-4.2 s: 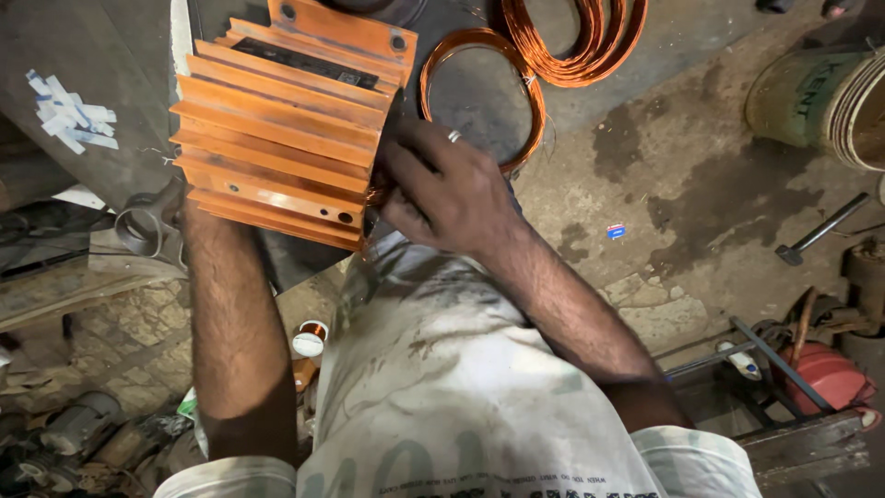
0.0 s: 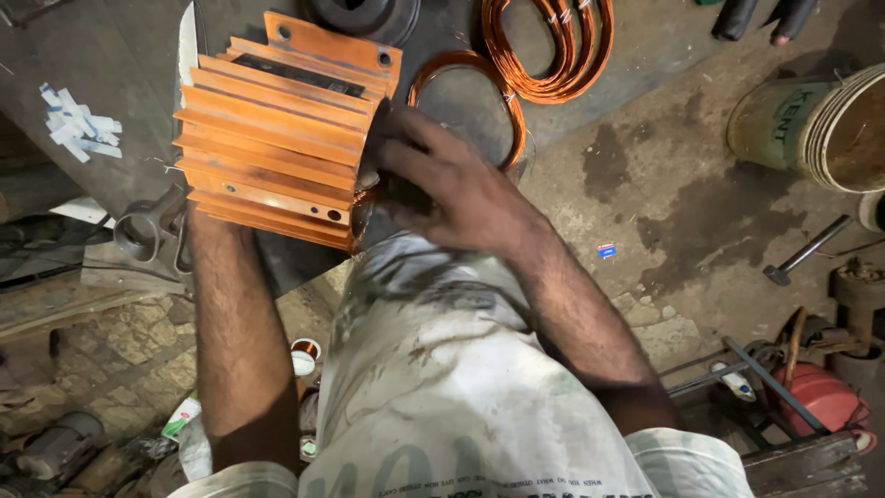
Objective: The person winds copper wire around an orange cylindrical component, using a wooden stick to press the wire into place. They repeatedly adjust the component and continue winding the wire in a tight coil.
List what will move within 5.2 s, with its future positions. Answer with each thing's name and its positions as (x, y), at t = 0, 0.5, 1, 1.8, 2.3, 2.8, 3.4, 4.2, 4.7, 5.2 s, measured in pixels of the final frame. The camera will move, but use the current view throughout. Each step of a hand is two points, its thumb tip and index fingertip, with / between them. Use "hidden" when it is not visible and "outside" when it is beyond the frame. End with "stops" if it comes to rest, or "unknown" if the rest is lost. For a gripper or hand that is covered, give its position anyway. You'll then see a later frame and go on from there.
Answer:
orange finned motor housing: (283, 136) (283, 138) (287, 137) (268, 135) (232, 132) (247, 138) (281, 136) (287, 122) (318, 116) (313, 134)
right hand: (395, 206)/(384, 157) (372, 197)/(377, 149) (386, 196)/(374, 166) (364, 185)/(354, 143) (344, 178)/(325, 142) (362, 181)/(355, 162) (374, 188)/(360, 147) (390, 184)/(368, 146) (417, 123)/(427, 82) (367, 178)/(420, 74)

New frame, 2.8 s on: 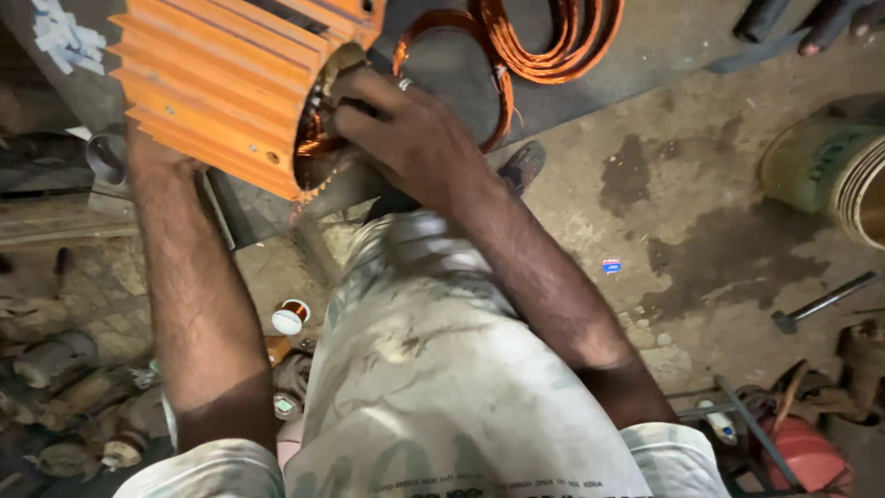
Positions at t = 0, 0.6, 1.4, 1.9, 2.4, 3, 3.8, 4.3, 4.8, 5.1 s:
orange finned motor housing: (238, 83) (268, 84) (279, 71) (301, 64) (278, 77) (309, 94) (352, 135) (386, 134) (406, 136) (398, 131)
left hand: (172, 40)/(184, 15) (221, 39)/(231, 25) (224, 27)/(247, 19) (209, 22)/outside (250, 115)/(261, 87) (327, 211)/(302, 168) (258, 169)/(290, 132) (294, 175)/(322, 144) (311, 138)/(312, 134) (305, 141)/(304, 130)
right hand: (346, 144)/(338, 121) (356, 152)/(342, 105) (373, 150)/(352, 105) (386, 79)/(407, 38) (326, 131)/(387, 21) (403, 155)/(435, 119) (292, 200)/(313, 203) (329, 177)/(339, 192) (356, 196)/(355, 201) (354, 183)/(350, 192)

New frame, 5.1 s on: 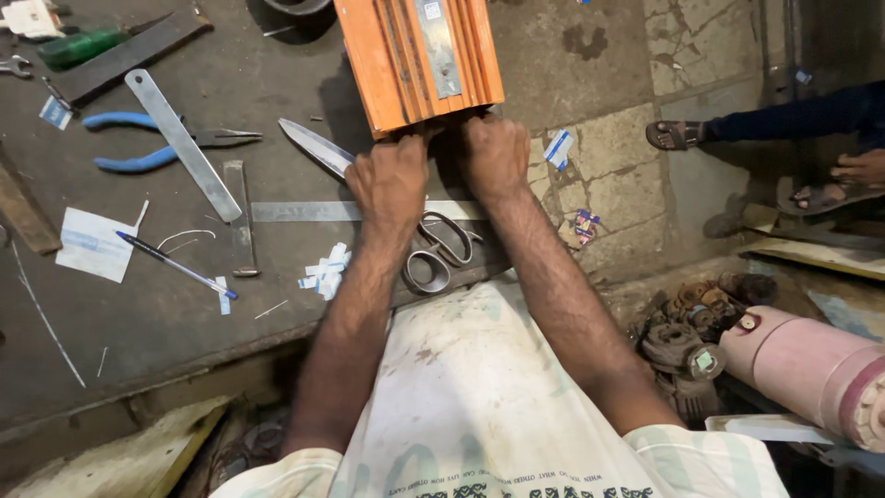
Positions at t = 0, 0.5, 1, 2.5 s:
left hand: (421, 148)/(412, 148) (397, 149)/(335, 114) (389, 146)/(375, 99) (406, 129)/(375, 76)
right hand: (462, 132)/(470, 135) (481, 125)/(502, 91) (479, 128)/(499, 48) (479, 93)/(500, 44)

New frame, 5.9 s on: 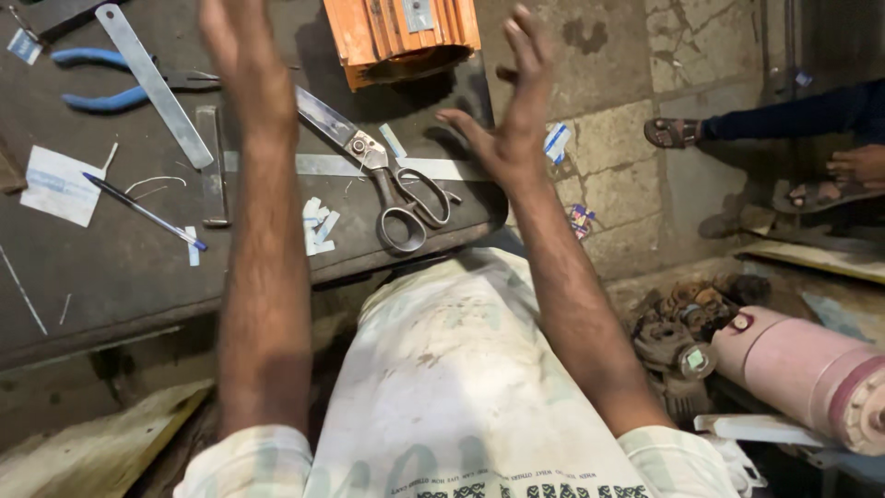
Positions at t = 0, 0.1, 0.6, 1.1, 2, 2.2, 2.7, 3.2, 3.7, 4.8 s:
orange finned motor housing: (402, 35) (402, 35) (402, 35) outside (344, 14) (337, 21) (335, 18) (332, 12) (327, 25) (322, 40)
right hand: (428, 114)/(507, 26) (447, 116)/(517, 32) (498, 11)/outside (480, 26)/outside outside outside outside outside outside outside

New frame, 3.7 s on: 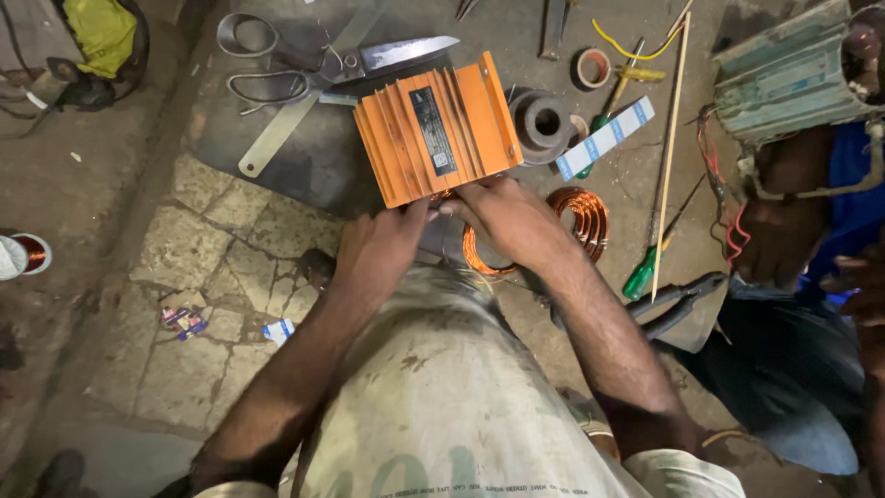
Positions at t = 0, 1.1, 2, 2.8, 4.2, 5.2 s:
orange finned motor housing: (436, 131) (435, 132) (436, 134) (432, 133) (444, 136) (421, 167)
left hand: (424, 220)/(421, 195) (407, 226)/(421, 196) (413, 229)/(408, 208) (413, 219)/(414, 193) (432, 194)/(365, 122) (411, 184)/(352, 124)
right hand: (446, 211)/(454, 198) (453, 202)/(451, 200) (463, 213)/(471, 187) (447, 199)/(456, 183) (462, 186)/(496, 156) (423, 240)/(447, 187)

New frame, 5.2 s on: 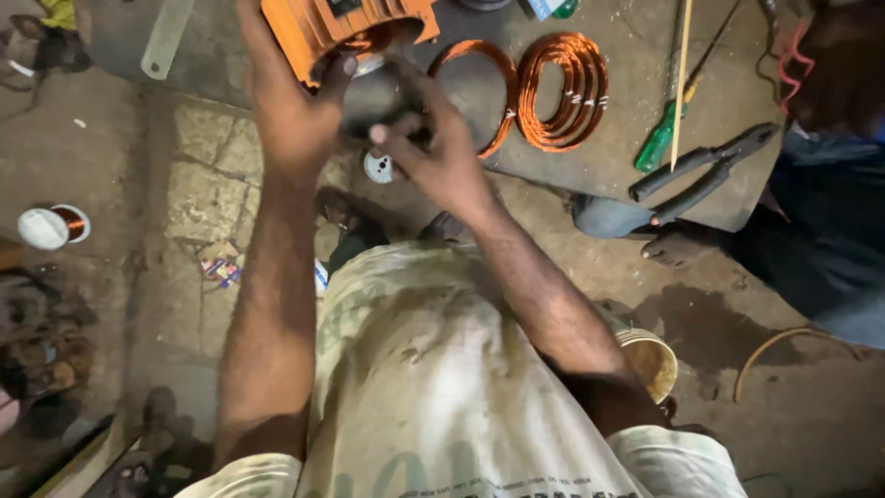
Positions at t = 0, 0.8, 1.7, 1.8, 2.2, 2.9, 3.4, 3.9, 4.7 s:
orange finned motor housing: (346, 28) (343, 39) (343, 43) (342, 43) (346, 37) (361, 21) (363, 20) (363, 21) (363, 14)
left hand: (355, 64)/outside (352, 69)/outside (364, 67)/outside (362, 58)/outside (361, 43)/outside (370, 39)/outside (369, 40)/outside (374, 66)/outside (348, 83)/outside
right hand: (380, 132)/(400, 61) (367, 119)/(386, 49) (372, 116)/(395, 41) (361, 119)/(393, 39) (360, 119)/(392, 42) (370, 95)/outside (396, 90)/(417, 6) (408, 51)/(422, 15) (378, 74)/(363, 38)

